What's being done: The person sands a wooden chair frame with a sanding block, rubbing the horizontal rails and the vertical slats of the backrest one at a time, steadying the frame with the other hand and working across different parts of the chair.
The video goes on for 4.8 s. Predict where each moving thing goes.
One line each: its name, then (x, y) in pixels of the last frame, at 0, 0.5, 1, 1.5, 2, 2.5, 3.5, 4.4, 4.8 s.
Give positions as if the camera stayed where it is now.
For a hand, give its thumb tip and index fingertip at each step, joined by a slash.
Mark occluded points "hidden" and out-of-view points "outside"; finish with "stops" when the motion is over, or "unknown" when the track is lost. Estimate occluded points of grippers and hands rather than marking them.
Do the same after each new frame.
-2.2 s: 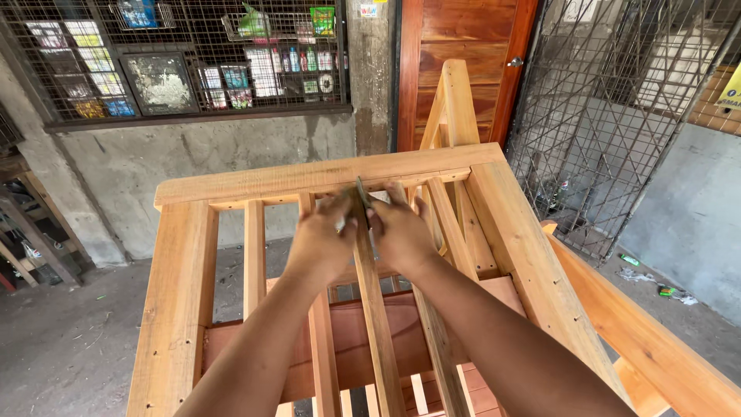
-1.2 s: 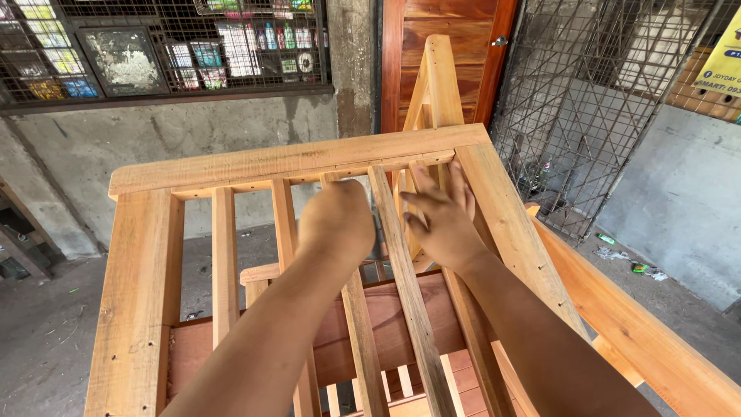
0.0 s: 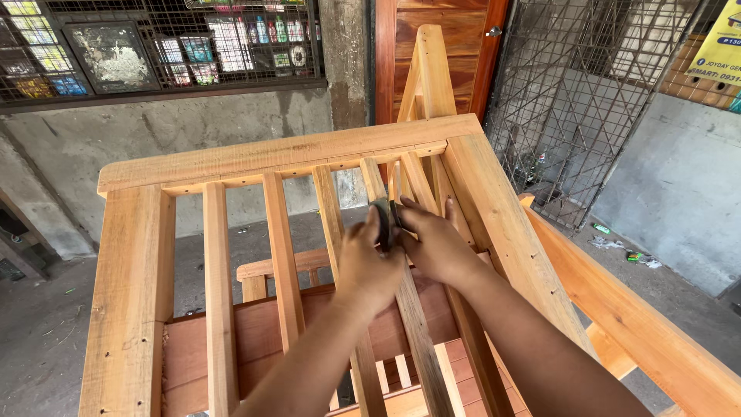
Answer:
dark gray sandpaper sheet: (386, 220) (396, 221) (387, 233) (373, 191) (377, 202) (382, 213) (383, 213) (385, 221) (387, 226)
left hand: (394, 247)/(371, 209) (379, 247)/(368, 211) (404, 287)/(389, 247) (387, 257)/(386, 223) (391, 272)/(398, 222) (403, 290)/(408, 234) (403, 273)/(400, 235) (406, 276)/(398, 237) (412, 286)/(408, 243)
right hand: (398, 233)/(393, 220) (416, 233)/(410, 223) (405, 273)/(397, 228) (378, 217)/(375, 180) (364, 237)/(385, 197) (367, 263)/(391, 211) (364, 267)/(392, 210) (380, 255)/(390, 219) (373, 281)/(397, 231)

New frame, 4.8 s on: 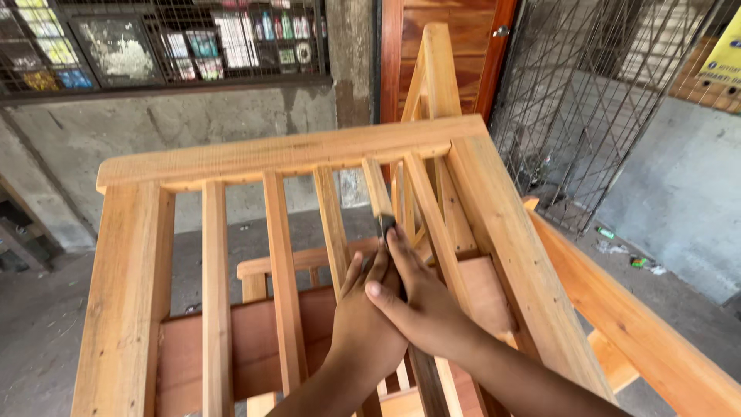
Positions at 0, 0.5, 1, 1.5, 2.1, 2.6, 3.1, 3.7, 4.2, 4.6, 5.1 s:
dark gray sandpaper sheet: (387, 227) (387, 228) (383, 213) (375, 185) (382, 210) (374, 185) (370, 169) (371, 171) (369, 167) (388, 231) (397, 234)
left hand: (411, 288)/(408, 245) (400, 292)/(405, 250) (402, 273)/(396, 235) (383, 244)/(384, 226) (397, 271)/(396, 222) (376, 251)/(383, 238) (378, 237)/(382, 218) (375, 233)/(386, 205) (374, 227)/(380, 211) (388, 290)/(391, 271) (415, 273)/(382, 182)
right hand: (371, 283)/(397, 231) (375, 281)/(398, 229) (375, 248)/(393, 214) (376, 199)/(374, 201) (368, 258)/(391, 217) (361, 214)/(380, 185) (359, 191)/(375, 173) (356, 195)/(373, 174) (362, 188)/(373, 172) (380, 247)/(393, 230) (407, 230)/(404, 199)

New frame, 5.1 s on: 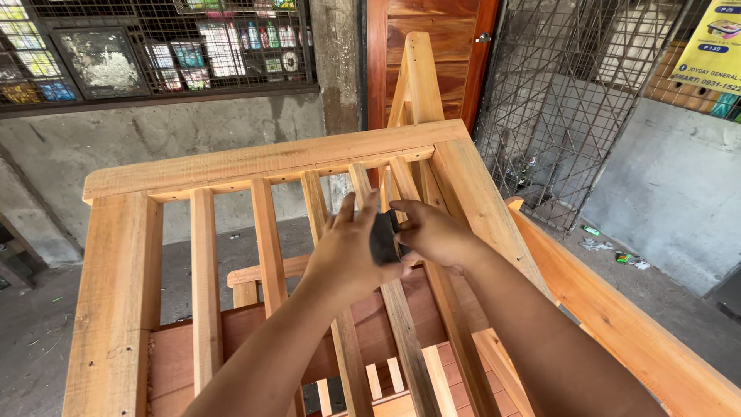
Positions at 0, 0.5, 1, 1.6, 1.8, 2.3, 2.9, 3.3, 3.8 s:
dark gray sandpaper sheet: (384, 237) (361, 165) (398, 265) (395, 257) (398, 250) (411, 198) (415, 207) (414, 208) (430, 212)
left hand: (403, 274)/(368, 187) (378, 190)/(347, 127) (401, 250)/(387, 234) (406, 219)/(385, 193) (405, 206)/(380, 182) (390, 222)/(390, 216) (431, 278)/(417, 241) (348, 262)/(335, 232) (358, 261)/(349, 252)
right hand: (395, 233)/(391, 203) (435, 182)/(431, 175) (424, 195)/(401, 209) (408, 204)/(393, 210) (416, 197)/(397, 211) (427, 213)/(422, 203) (399, 211)/(402, 211) (405, 215)/(419, 214) (421, 218)/(439, 212)

